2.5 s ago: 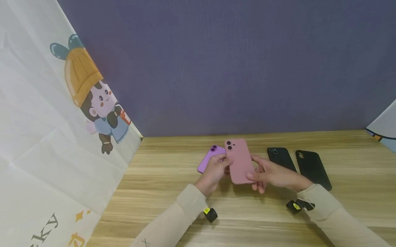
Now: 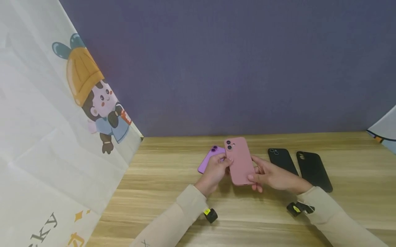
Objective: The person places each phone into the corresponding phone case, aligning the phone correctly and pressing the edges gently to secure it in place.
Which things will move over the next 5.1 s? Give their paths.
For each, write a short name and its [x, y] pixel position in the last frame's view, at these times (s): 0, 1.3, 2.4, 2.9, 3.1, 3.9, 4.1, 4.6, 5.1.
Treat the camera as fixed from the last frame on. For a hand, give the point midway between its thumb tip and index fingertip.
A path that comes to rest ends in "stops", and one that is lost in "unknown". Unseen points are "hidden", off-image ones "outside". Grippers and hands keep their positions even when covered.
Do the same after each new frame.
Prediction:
pink phone case: [240, 161] [243, 161] [248, 154] stops
left hand: [236, 160] [238, 160] [243, 175] stops
right hand: [248, 166] [250, 165] [255, 157] stops

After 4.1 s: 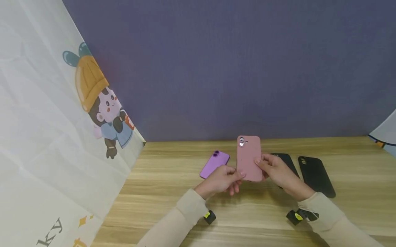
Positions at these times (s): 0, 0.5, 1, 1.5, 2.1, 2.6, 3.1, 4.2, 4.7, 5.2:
pink phone case: [249, 158] [249, 158] [249, 158] [250, 157] [250, 157] [250, 158] [248, 160] [240, 173] [244, 178] [245, 179]
left hand: [246, 181] [246, 181] [246, 179] [246, 179] [247, 179] [247, 180] [245, 176] [229, 157] [233, 161] [234, 161]
right hand: [258, 162] [257, 162] [257, 162] [257, 161] [257, 161] [257, 161] [256, 163] [250, 177] [249, 167] [249, 168]

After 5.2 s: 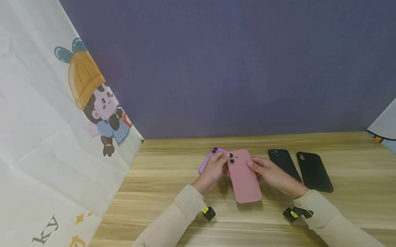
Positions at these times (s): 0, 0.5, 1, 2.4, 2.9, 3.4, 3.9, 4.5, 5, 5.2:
pink phone case: [244, 176] [244, 176] [244, 176] [242, 173] [243, 172] [244, 169] [246, 164] stops
left hand: [233, 158] [232, 159] [233, 159] [230, 156] [231, 157] [233, 160] [238, 164] stops

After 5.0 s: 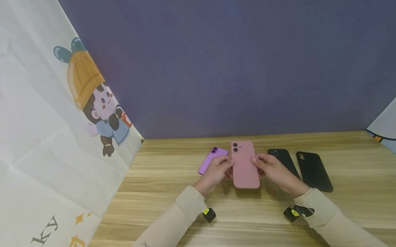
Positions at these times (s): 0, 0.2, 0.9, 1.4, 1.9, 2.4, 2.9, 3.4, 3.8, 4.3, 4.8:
pink phone case: [246, 165] [246, 165] [245, 165] [246, 163] [255, 159] [259, 164] stops
left hand: [238, 164] [238, 165] [238, 165] [239, 163] [234, 159] [235, 160] [235, 160] [234, 159] [234, 159] [235, 160] [232, 158]
right hand: [253, 162] [253, 162] [253, 162] [255, 160] [264, 157] [269, 163] [269, 163] [269, 161] [267, 164] [267, 166] [271, 162]

